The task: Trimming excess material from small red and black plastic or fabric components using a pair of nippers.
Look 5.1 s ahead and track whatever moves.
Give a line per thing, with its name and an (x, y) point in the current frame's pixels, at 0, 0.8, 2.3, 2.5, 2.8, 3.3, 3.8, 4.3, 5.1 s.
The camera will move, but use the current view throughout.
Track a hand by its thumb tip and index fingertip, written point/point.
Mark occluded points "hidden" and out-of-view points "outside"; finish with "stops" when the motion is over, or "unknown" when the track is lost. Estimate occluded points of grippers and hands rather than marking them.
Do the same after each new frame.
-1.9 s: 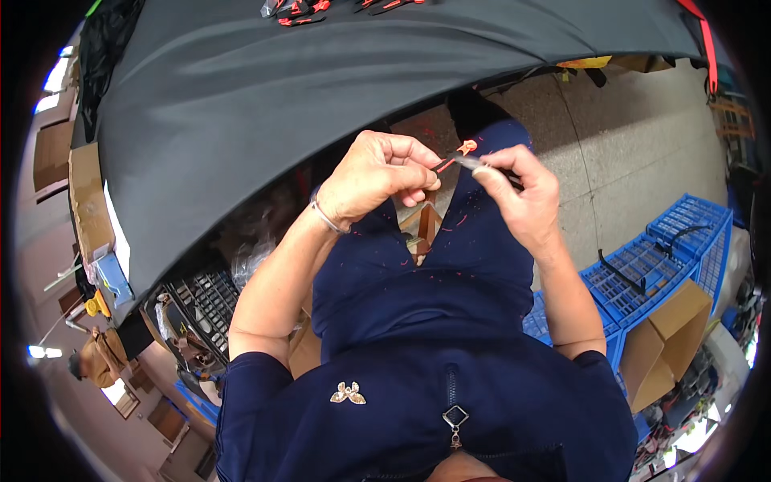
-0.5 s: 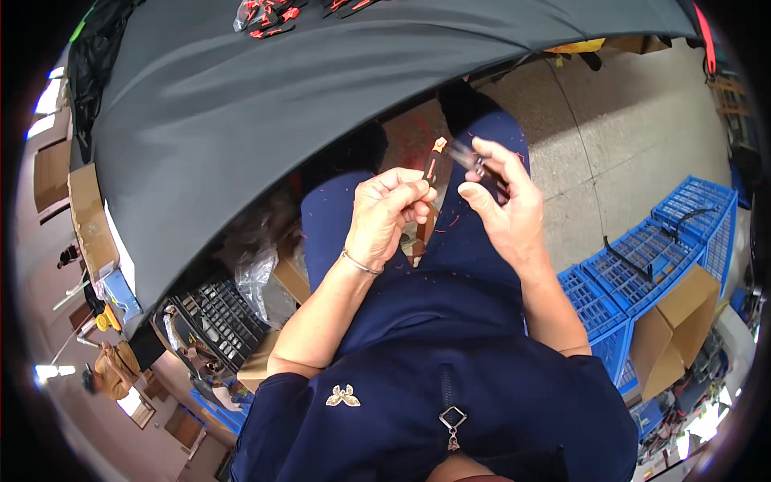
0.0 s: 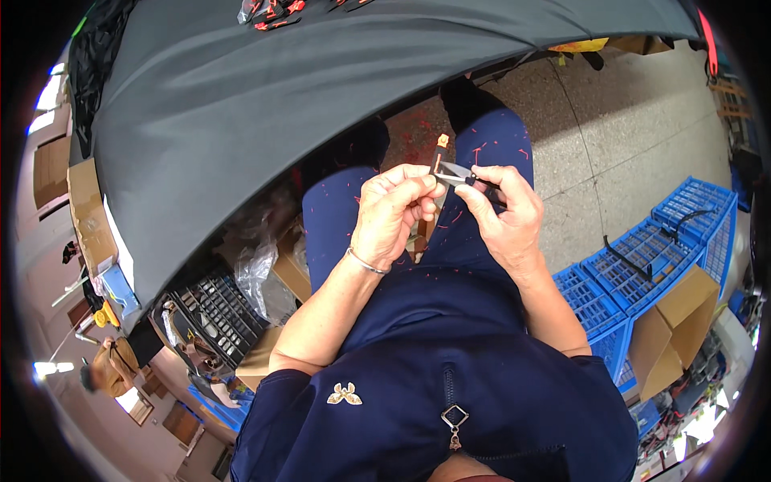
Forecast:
metal thread nippers: (467, 178) (490, 150) (495, 138) (495, 138) (507, 140) (492, 140) (503, 187) (506, 185) (496, 182)
red and black zipper pull: (438, 158) (291, 230) hidden hidden hidden hidden hidden hidden hidden
red and black zipper pull: hidden hidden (284, 34) (282, 30) (344, 49) (450, 153) (454, 175) (458, 175) (463, 179)
left hand: (428, 178)/(437, 176) (295, 246)/(296, 240) (272, 42)/(271, 37) (272, 36)/(271, 27) (335, 55)/(347, 56) (434, 176)/(441, 161) (439, 189)/(447, 176) (439, 189)/(452, 175) (451, 190)/(461, 178)
right hand: (466, 187)/(479, 176) (491, 157)/(495, 150) (479, 141)/(488, 157) (480, 141)/(489, 158) (485, 135)/(489, 147) (463, 142)/(471, 125) (492, 196)/(515, 178) (496, 192)/(514, 186) (494, 188)/(508, 176)

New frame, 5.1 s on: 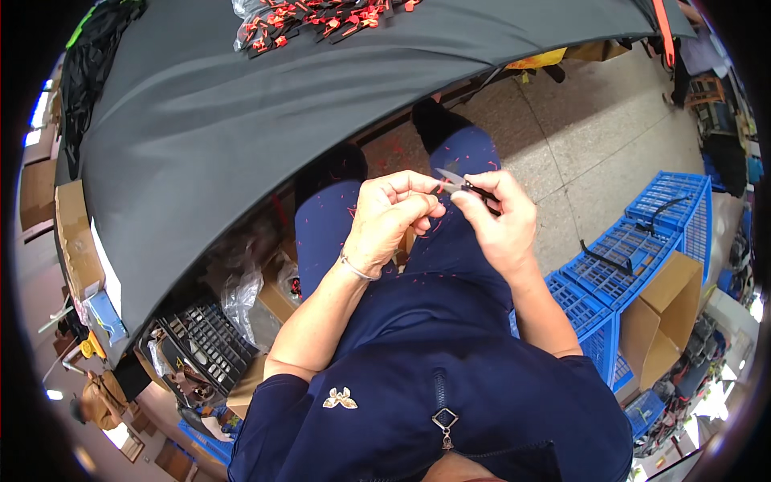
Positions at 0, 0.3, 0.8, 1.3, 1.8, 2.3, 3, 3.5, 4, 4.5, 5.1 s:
metal thread nippers: (467, 187) (474, 177) (483, 163) (471, 176) (472, 176) (466, 178) (481, 166) (467, 161) (472, 167) (470, 178) (458, 148)
red and black zipper pull: (438, 188) (443, 193) (453, 187) (448, 183) (431, 171) (434, 170) (291, 219) hidden hidden hidden hidden
left hand: (428, 197)/(436, 187) (429, 199)/(431, 187) (441, 186)/(445, 186) (443, 192)/(442, 183) (427, 182)/(431, 175) (428, 184)/(433, 176) (296, 229)/(294, 225) (284, 316)/(277, 316) (254, 217)/(249, 204) (352, 35)/(346, 30) (389, 135)/(394, 130)
right hand: (467, 192)/(478, 180) (459, 178)/(463, 169) (465, 171)/(463, 173) (456, 182)/(457, 193) (463, 184)/(481, 163) (460, 186)/(475, 171) (480, 173)/(482, 164) (465, 168)/(466, 159) (459, 172)/(467, 160) (457, 174)/(460, 175) (436, 152)/(443, 148)

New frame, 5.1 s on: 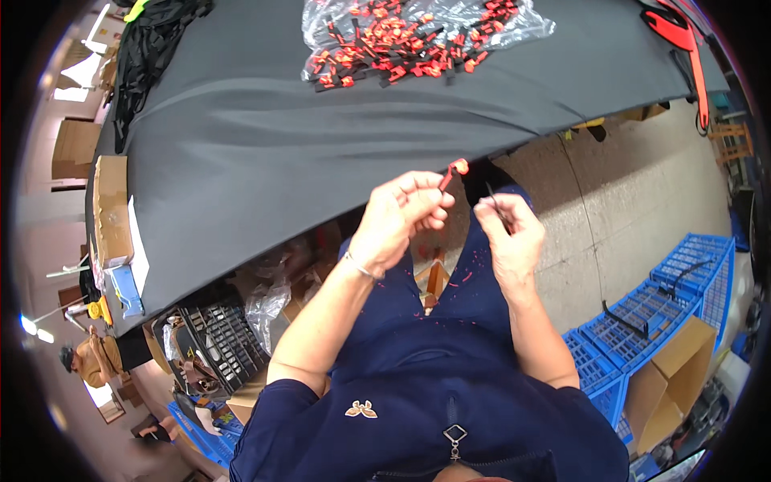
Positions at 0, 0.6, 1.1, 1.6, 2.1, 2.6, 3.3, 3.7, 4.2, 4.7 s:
metal thread nippers: (499, 208) (506, 234) (486, 229) (484, 232) (495, 214) (503, 223) (493, 243) (503, 229) (501, 216) (489, 229)
red and black zipper pull: (449, 176) (452, 203) (461, 209) (464, 215) (474, 235) (474, 228) (469, 222) (411, 221) hidden hidden
left hand: (438, 189)/(443, 184) (444, 223)/(444, 217) (454, 228)/(456, 222) (452, 229)/(454, 226) (460, 239)/(464, 232) (459, 243)/(463, 241) (457, 238)/(461, 235) (398, 242)/(400, 237) (300, 329)/(298, 325) (295, 179)/(295, 163)
right hand: (478, 209)/(485, 206) (484, 230)/(490, 217) (479, 237)/(495, 226) (477, 239)/(492, 226) (478, 224)/(486, 213) (490, 233)/(501, 216) (485, 250)/(499, 243) (500, 235)/(504, 227) (498, 223)/(499, 214) (474, 236)/(485, 222)

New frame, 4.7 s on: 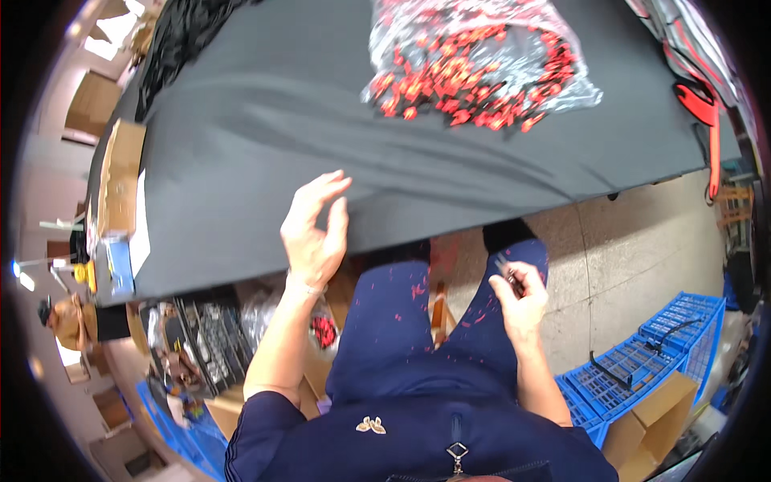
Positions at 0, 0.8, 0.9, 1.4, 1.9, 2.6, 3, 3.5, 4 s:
metal thread nippers: (510, 276) (521, 264) (520, 265) (509, 258) (495, 254) (487, 255) (487, 258) (483, 282) (514, 254)
bunch of red and black zipper pulls: hidden (477, 17) (477, 19) (464, 25) (458, 50) (458, 87) (441, 114) (429, 118) (429, 118)
left hand: (336, 200)/(339, 183) (475, 35)/(478, 29) (472, 20)/(478, 5) (487, 9)/outside (471, 50)/(464, 25) (465, 90)/(474, 59) (452, 117)/(470, 76) (407, 196)/(417, 185) (402, 166)/(409, 152)
right hand: (495, 281)/(507, 269) (516, 264)/(524, 261) (518, 266)/(525, 260) (510, 260)/(515, 251) (499, 256)/(504, 250) (490, 255)/(494, 248) (484, 259)/(490, 249) (477, 281)/(482, 271) (493, 243)/(496, 242)

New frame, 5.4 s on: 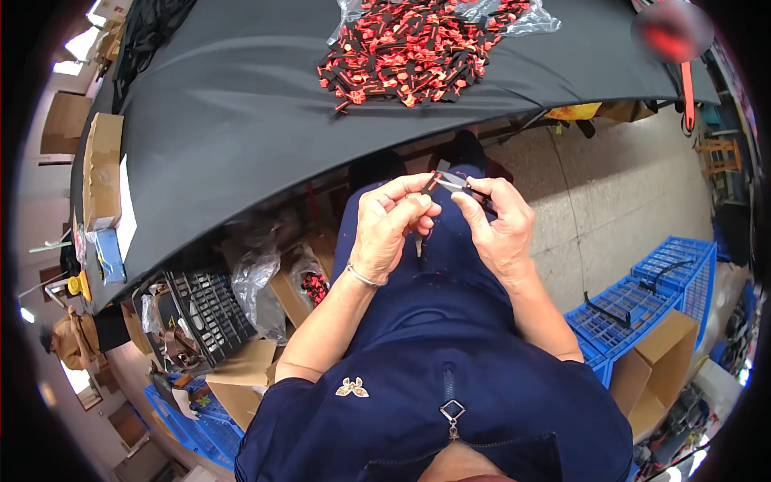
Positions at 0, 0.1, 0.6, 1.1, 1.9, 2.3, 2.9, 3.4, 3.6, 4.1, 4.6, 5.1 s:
metal thread nippers: (466, 187) (470, 183) (451, 184) (457, 176) (448, 173) (484, 172) (479, 191) (482, 192) (483, 191) (478, 190) (502, 158) (494, 170)
red and black zipper pull: (434, 181) (433, 178) (414, 179) (425, 189) (433, 192) (454, 190) (447, 184) (449, 184) (450, 185) (455, 187) (306, 255) hidden
left hand: (425, 196)/(434, 179) (423, 194)/(432, 177) (407, 187)/(414, 171) (415, 208)/(421, 192) (436, 206)/(438, 193) (446, 197)/(448, 194) (442, 192)/(449, 185) (444, 194)/(450, 186) (445, 195)/(452, 186) (454, 197)/(450, 179) (308, 260)/(309, 254) (254, 244)/(246, 233)
right hand: (461, 193)/(476, 187) (462, 190)/(477, 185) (451, 196)/(466, 187) (443, 174)/(451, 179) (448, 180)/(449, 176) (462, 174)/(468, 159) (470, 201)/(484, 185) (472, 201)/(488, 188) (472, 199)/(489, 187) (457, 193)/(465, 187) (487, 160)/(489, 164) (478, 161)/(481, 172)

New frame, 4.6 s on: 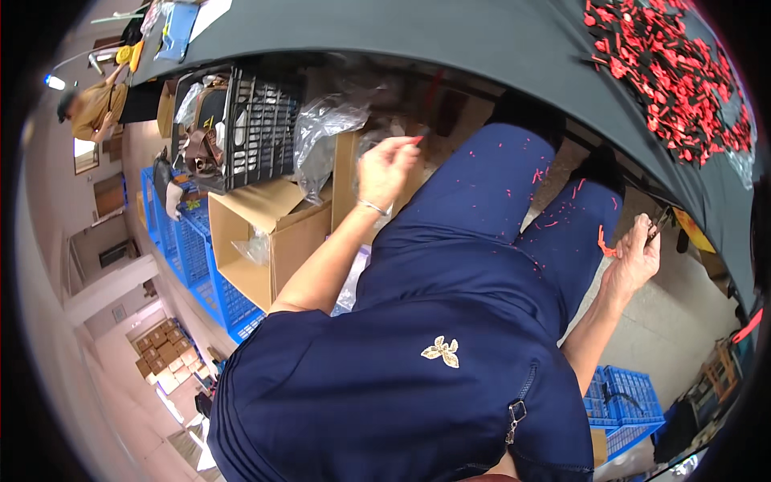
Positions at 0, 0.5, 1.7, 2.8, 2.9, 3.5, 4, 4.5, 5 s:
red and black zipper pull: hidden hidden (620, 44) (634, 190) (633, 195) (635, 195) (624, 189) (628, 197) (617, 192)
left hand: (413, 148)/(416, 142) (371, 95)/(369, 77) (624, 53)/(633, 36) (622, 192)/(630, 186) (620, 194)/(626, 189) (624, 197)/(629, 191) (614, 195)/(618, 189) (615, 202)/(622, 197) (607, 200)/(612, 194)
right hand: (642, 218)/(640, 222) (636, 212)/(629, 221) (649, 213)/(641, 219) (643, 226)/(657, 232) (647, 228)/(661, 232) (638, 229)/(662, 232) (649, 231)/(656, 226) (635, 229)/(654, 232) (638, 222)/(643, 222)

